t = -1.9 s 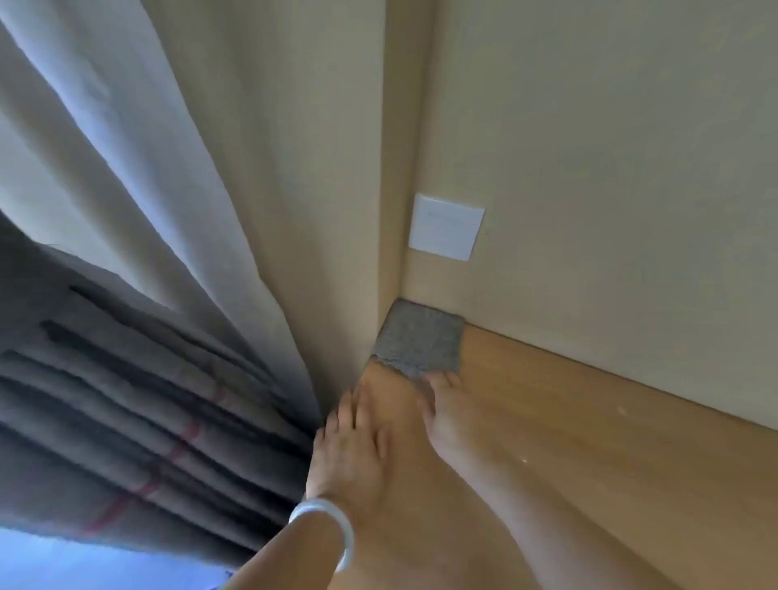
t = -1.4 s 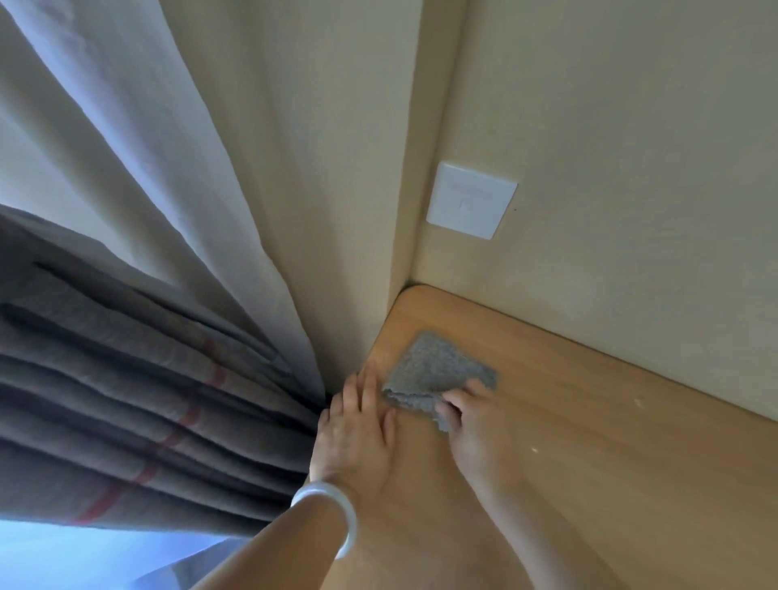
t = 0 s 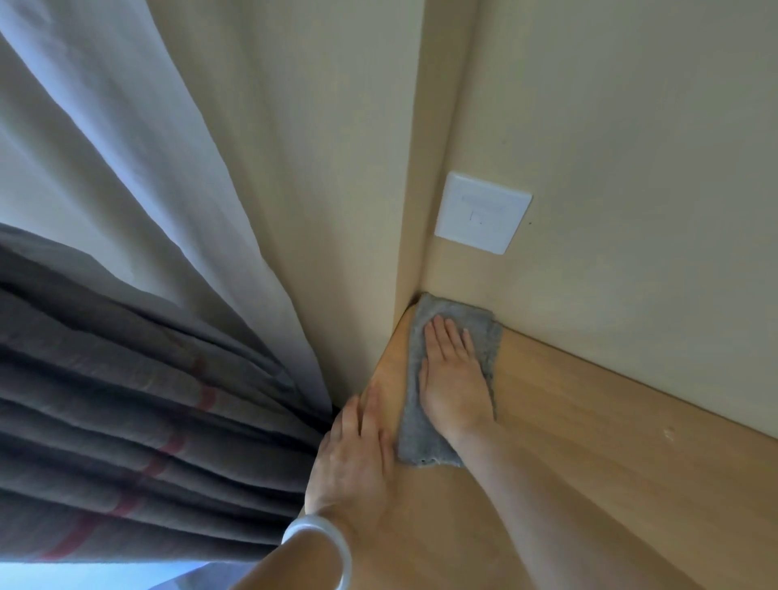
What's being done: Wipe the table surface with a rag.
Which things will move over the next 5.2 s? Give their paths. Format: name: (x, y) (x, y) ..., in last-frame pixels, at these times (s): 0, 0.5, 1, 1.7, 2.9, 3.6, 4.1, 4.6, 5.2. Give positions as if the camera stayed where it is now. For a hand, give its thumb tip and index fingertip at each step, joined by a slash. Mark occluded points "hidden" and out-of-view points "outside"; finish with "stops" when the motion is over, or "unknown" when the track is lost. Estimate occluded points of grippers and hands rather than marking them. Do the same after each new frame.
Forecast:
gray rag: (447, 380) (431, 409) (434, 438) (575, 462) outside outside outside (459, 531) (370, 507)
left hand: (385, 429)/(370, 381) (388, 430)/(373, 382) (388, 429)/(372, 382) (386, 431)/(370, 386) (316, 554)/(299, 492) (316, 553)/(296, 490) (316, 556)/(299, 494) outside/(277, 525) outside
right hand: (426, 351)/(434, 318) (400, 391)/(401, 349) (398, 419)/(409, 372) (554, 437)/(577, 397) (380, 564)/(408, 497) outside/(402, 525) outside/(376, 554) (421, 503)/(445, 447) (334, 487)/(344, 431)

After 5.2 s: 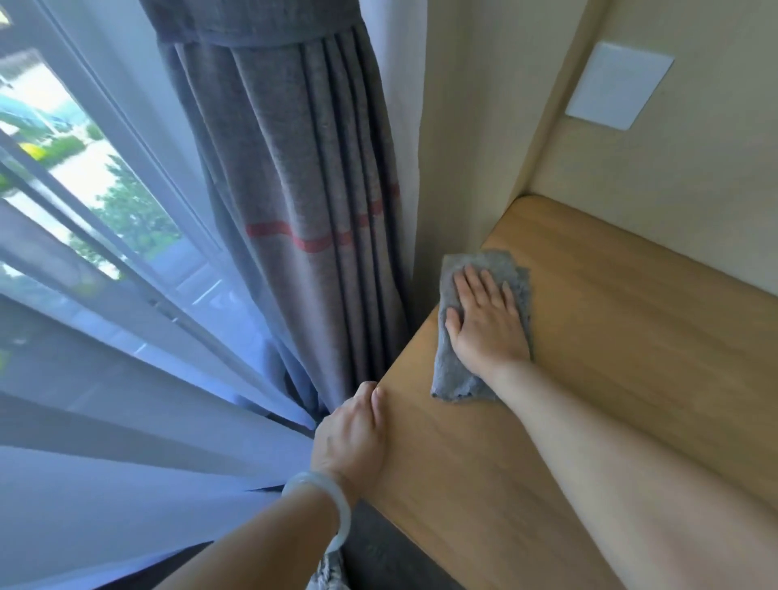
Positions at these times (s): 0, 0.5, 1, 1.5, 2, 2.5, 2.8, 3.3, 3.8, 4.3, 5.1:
gray rag: (483, 324) (475, 326) (582, 438) (557, 531) (430, 472) (404, 457) (402, 456) (522, 550) outside outside (611, 532)
left hand: (379, 387)/(379, 408) (376, 386)/(378, 407) (374, 386)/(381, 409) (375, 387)/(381, 407) (362, 383)/(387, 409) (356, 438)/(350, 409) (336, 383)/(377, 408) (497, 425)/(488, 373) (565, 462)/(562, 408) (560, 460)/(560, 405) (588, 409)/(601, 374)
right hand: (454, 307)/(463, 273) (448, 307)/(457, 275) (561, 409)/(593, 377) (518, 501)/(536, 446) (395, 463)/(394, 408) (370, 509)/(367, 440) (365, 491)/(368, 430) (478, 515)/(518, 466) (556, 569)/(589, 515) (597, 547)/(634, 512) (587, 496)/(582, 460)

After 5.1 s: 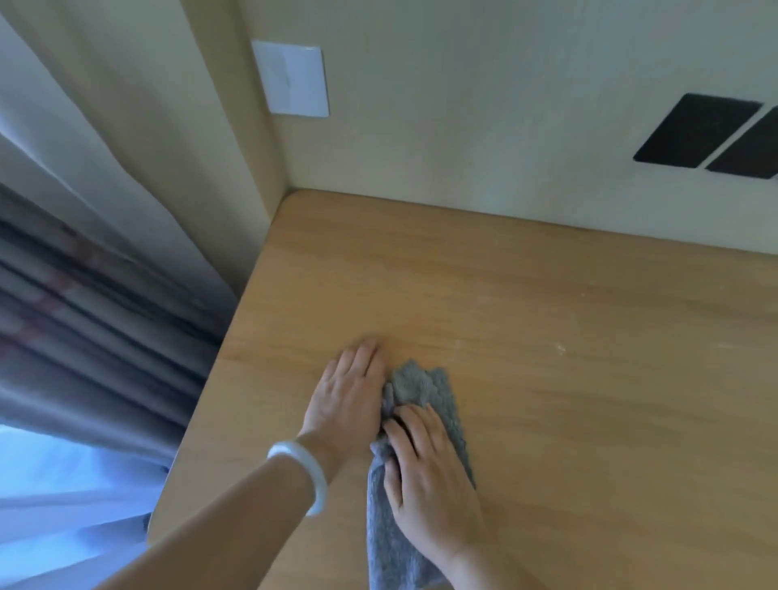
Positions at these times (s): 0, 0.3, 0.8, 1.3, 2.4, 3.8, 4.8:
gray rag: (418, 474) (431, 423) (469, 355) (502, 324) (547, 312) (586, 295) (661, 393)
left hand: (377, 380)/(383, 342) (381, 305)/(380, 271) (376, 304)/(377, 271) (380, 305)/(379, 275) (470, 284)/(460, 258) (462, 284)/(454, 252) (461, 292)/(452, 263)
right hand: (393, 456)/(388, 424) (401, 408)/(401, 364) (448, 334)/(453, 299) (485, 304)/(496, 272) (528, 290)/(537, 260) (572, 274)/(594, 262) (646, 373)/(665, 346)

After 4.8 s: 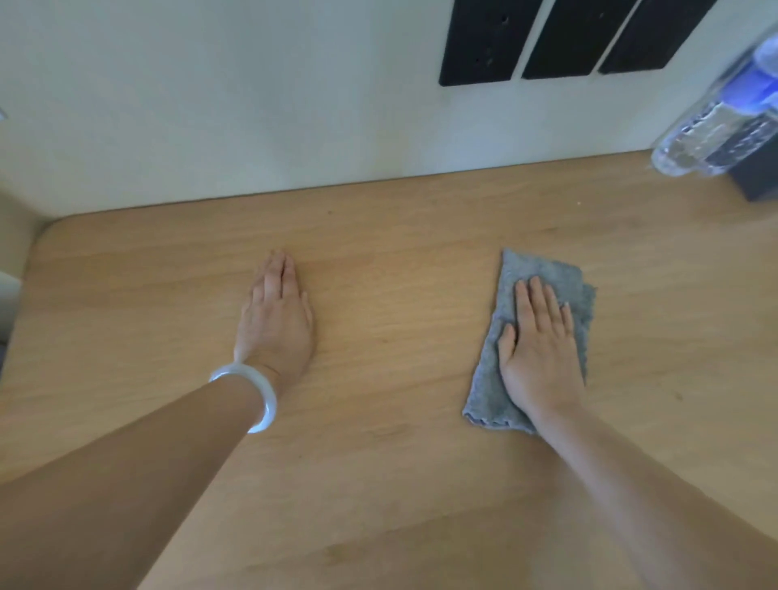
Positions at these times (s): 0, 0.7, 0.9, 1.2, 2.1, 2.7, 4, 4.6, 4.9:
gray rag: (531, 339) (502, 365) (453, 380) (495, 439) (542, 473) (564, 505) (596, 490) (636, 470) (728, 439)
left hand: (300, 293)/(282, 260) (364, 358)/(352, 312) (362, 356)/(354, 310) (361, 355)/(355, 310) (477, 420)/(479, 366) (477, 425)/(475, 371) (566, 355)/(548, 313) stops
right hand: (512, 324)/(528, 286) (480, 348)/(482, 305) (434, 362)/(464, 323) (469, 419)/(477, 369) (523, 450)/(537, 403) (531, 474)/(567, 429) (551, 508)/(547, 442) (603, 452)/(600, 397) (700, 412)/(730, 378)

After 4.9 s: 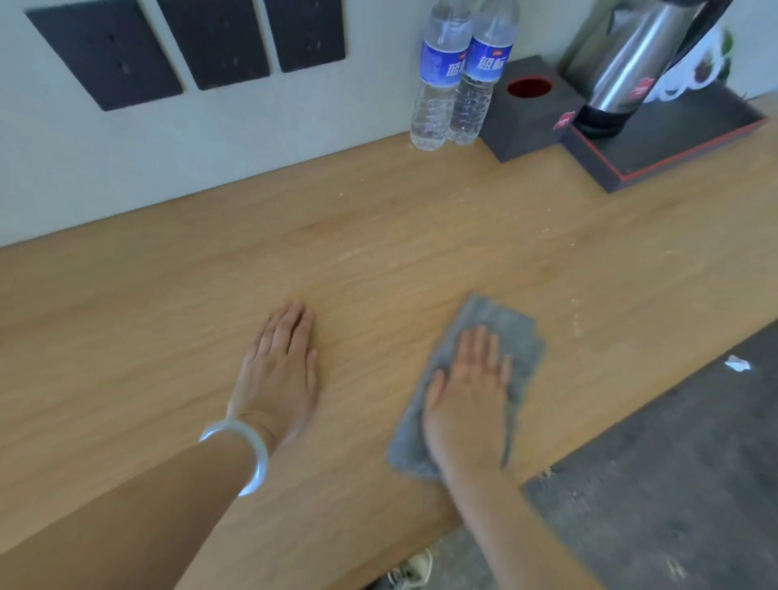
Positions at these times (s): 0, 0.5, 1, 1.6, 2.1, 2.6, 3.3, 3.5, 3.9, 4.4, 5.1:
gray rag: (469, 387) (455, 320) (414, 278) (361, 267) (345, 257) (371, 236) (411, 255) (441, 223) (489, 226) (471, 222) (523, 208)
left hand: (310, 348)/(302, 311) (309, 347)/(302, 308) (313, 353)/(308, 323) (298, 263)/(281, 232) (302, 261)/(284, 229) (297, 259)/(282, 233) (302, 259)/(283, 233) (302, 261)/(282, 237) (304, 258)/(281, 239) (434, 246)/(425, 220) (435, 249)/(425, 222)
right hand: (441, 368)/(470, 330) (431, 305)/(449, 269) (389, 267)/(397, 231) (331, 271)/(314, 241) (315, 251)/(308, 222) (349, 226)/(356, 197) (385, 249)/(375, 217) (417, 208)/(433, 178) (471, 209)/(487, 186) (447, 216)/(441, 189) (508, 189)/(529, 165)

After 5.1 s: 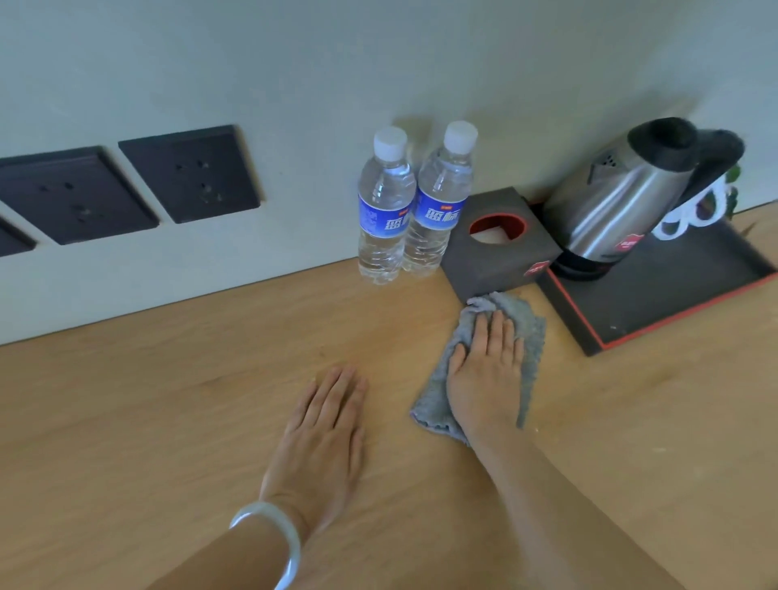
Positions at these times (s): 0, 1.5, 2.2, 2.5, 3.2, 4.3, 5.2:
gray rag: (481, 367) (544, 416) (420, 508) (482, 510) (582, 583) outside (625, 585)
left hand: (359, 427)/(357, 381) (363, 426)/(358, 379) (359, 426)/(355, 382) (355, 523)/(344, 463) (349, 569)/(344, 495) (537, 570)/(525, 499) (536, 574)/(523, 502)
right hand: (465, 343)/(493, 314) (518, 391)/(555, 368) (385, 490)/(410, 431) (452, 498)/(456, 439) (553, 559)/(562, 496) (581, 583)/(581, 517) (587, 564)/(604, 503)

